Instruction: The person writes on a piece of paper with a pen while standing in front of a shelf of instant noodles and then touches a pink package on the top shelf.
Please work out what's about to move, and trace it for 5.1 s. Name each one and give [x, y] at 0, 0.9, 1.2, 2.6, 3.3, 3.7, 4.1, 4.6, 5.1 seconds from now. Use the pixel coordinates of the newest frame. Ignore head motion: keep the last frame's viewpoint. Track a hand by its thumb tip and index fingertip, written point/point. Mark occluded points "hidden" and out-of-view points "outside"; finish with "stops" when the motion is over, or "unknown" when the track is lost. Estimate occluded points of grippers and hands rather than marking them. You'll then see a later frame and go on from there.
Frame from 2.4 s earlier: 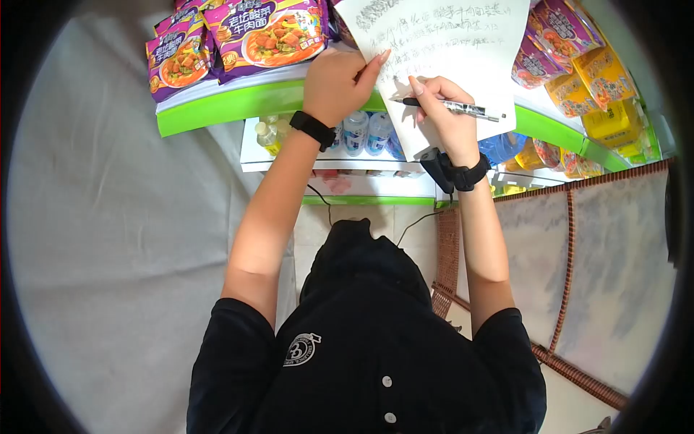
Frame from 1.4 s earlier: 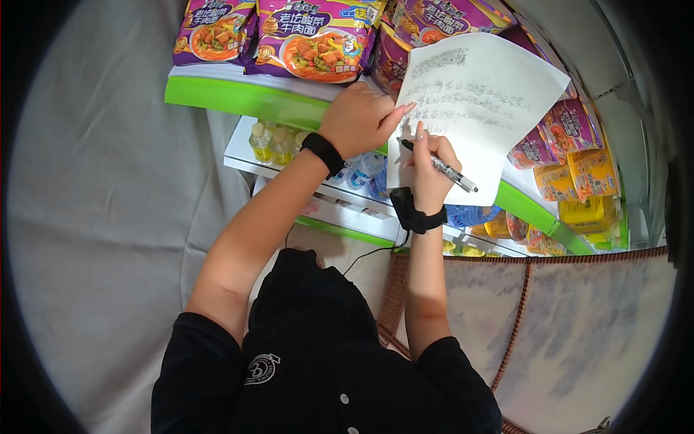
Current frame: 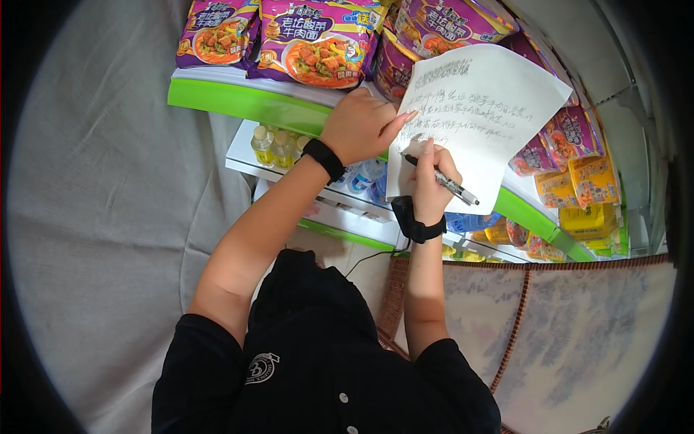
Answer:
black and white pen: [440, 179] [438, 181] [450, 178] [451, 173] [459, 175] [455, 174] [458, 175] [458, 175] [464, 176]
right hand: [424, 145]/[422, 165] [418, 148]/[420, 166] [437, 144]/[430, 164] [434, 141]/[434, 162] [443, 142]/[443, 169] [439, 142]/[439, 166] [441, 143]/[442, 168] [444, 142]/[444, 168] [450, 144]/[449, 166]

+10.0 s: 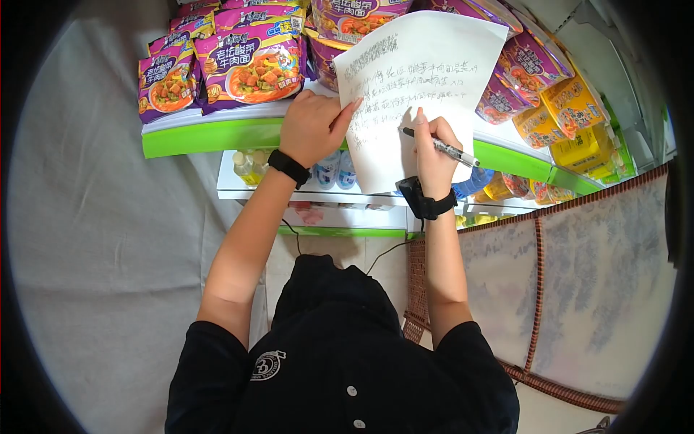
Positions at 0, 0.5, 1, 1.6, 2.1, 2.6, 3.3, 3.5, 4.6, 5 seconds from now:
black and white pen: [439, 146] [442, 145] [447, 144] [447, 140] [450, 141] [461, 140] [460, 137] [461, 140] [467, 139] [465, 146]
left hand: [356, 106]/[340, 118] [357, 106]/[340, 119] [356, 106]/[341, 118] [357, 107]/[340, 118] [358, 106]/[338, 121] [355, 103]/[350, 107] [354, 104]/[333, 121] [354, 104]/[335, 121] stops
right hand: [418, 118]/[425, 142] [420, 118]/[426, 143] [420, 117]/[427, 143] [426, 113]/[431, 141] [431, 112]/[429, 135] [440, 114]/[441, 137] [443, 110]/[443, 134] [441, 113]/[445, 138] [450, 109]/[454, 137] [447, 118]/[451, 142]

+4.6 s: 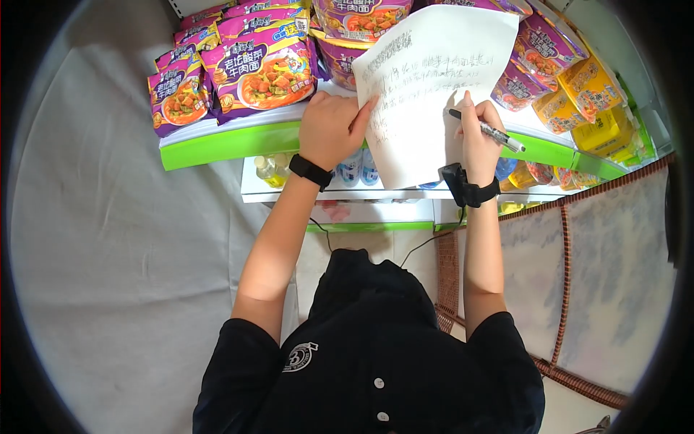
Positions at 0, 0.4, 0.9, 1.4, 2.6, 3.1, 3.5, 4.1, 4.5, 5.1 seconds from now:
white sheet of paper with handwriting: [432, 91] [433, 92] [433, 92] [433, 94] [435, 91] [435, 90] [436, 95] [414, 66] [404, 56] [399, 54]
black and white pen: [487, 130] [485, 137] [490, 140] [488, 145] [487, 144] [488, 146] [507, 149] [501, 201] [469, 186] [435, 152]
left hand: [373, 106]/[356, 120] [373, 106]/[356, 121] [370, 106]/[358, 117] [369, 104]/[358, 116] [371, 103]/[356, 119] [372, 105]/[357, 118] [371, 103]/[354, 121] [352, 95]/[343, 118] [343, 89]/[340, 116] [344, 87]/[342, 110]
right hand: [467, 100]/[474, 129] [465, 109]/[471, 134] [473, 112]/[476, 137] [474, 116]/[469, 121] [458, 109]/[463, 130] [463, 112]/[468, 135] [479, 113]/[478, 137] [476, 163]/[477, 177] [450, 165]/[450, 151] [409, 132]/[409, 138]

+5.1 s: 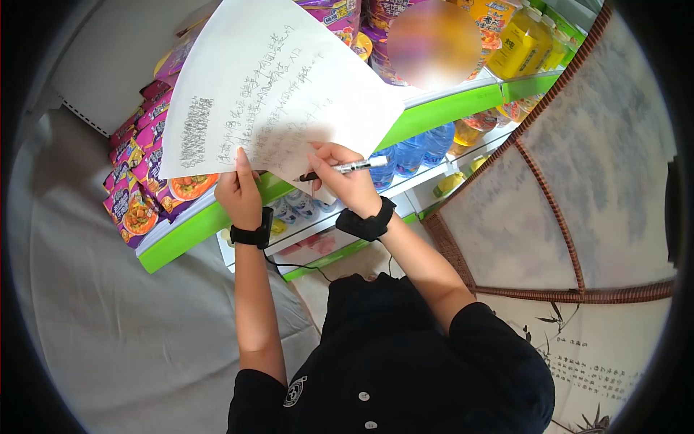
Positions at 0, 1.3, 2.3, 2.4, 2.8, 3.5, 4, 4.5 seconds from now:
black and white pen: [342, 168] [320, 158] [323, 161] [322, 161] [323, 164] [328, 159] [330, 154] [330, 152]
left hand: [243, 153]/[253, 170] [244, 151]/[250, 160] [245, 153]/[246, 147] [244, 153]/[246, 147] [242, 150]/[246, 156] [245, 152]/[246, 149] stops
right hand: [310, 164]/[313, 168] [283, 157]/[308, 169] [290, 155]/[311, 165] [291, 156]/[312, 165] [292, 157]/[315, 166] [294, 153]/[315, 164] [295, 146]/[315, 159] [297, 146]/[318, 157]

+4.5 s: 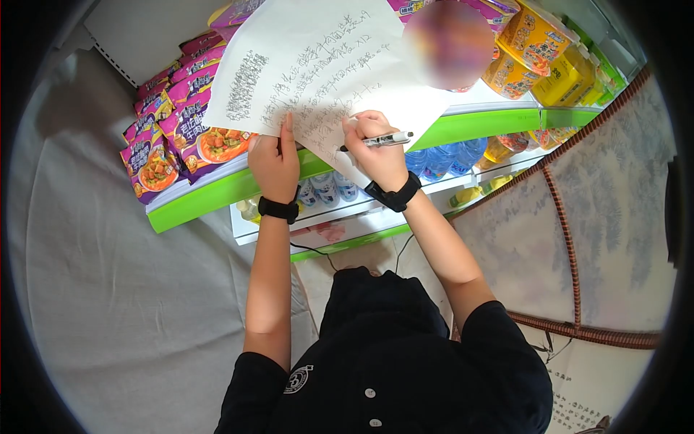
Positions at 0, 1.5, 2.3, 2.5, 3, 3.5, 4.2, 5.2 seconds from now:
black and white pen: [375, 141] [385, 140] [393, 132] [392, 132] [398, 129] [397, 131] [397, 127] [405, 124]
left hand: [289, 125]/[291, 117] [296, 123]/[294, 130] [295, 124]/[292, 122] [296, 124]/[296, 124] [296, 125]/[296, 122] [295, 124]/[295, 118] [295, 126]/[296, 119] [296, 124]/[295, 133]
right hand: [343, 128]/[363, 143] [353, 122]/[371, 144] [362, 114]/[378, 137] [362, 113]/[376, 136] [367, 111]/[380, 133] [368, 112]/[380, 134] [368, 111]/[383, 133] [376, 104]/[384, 129]

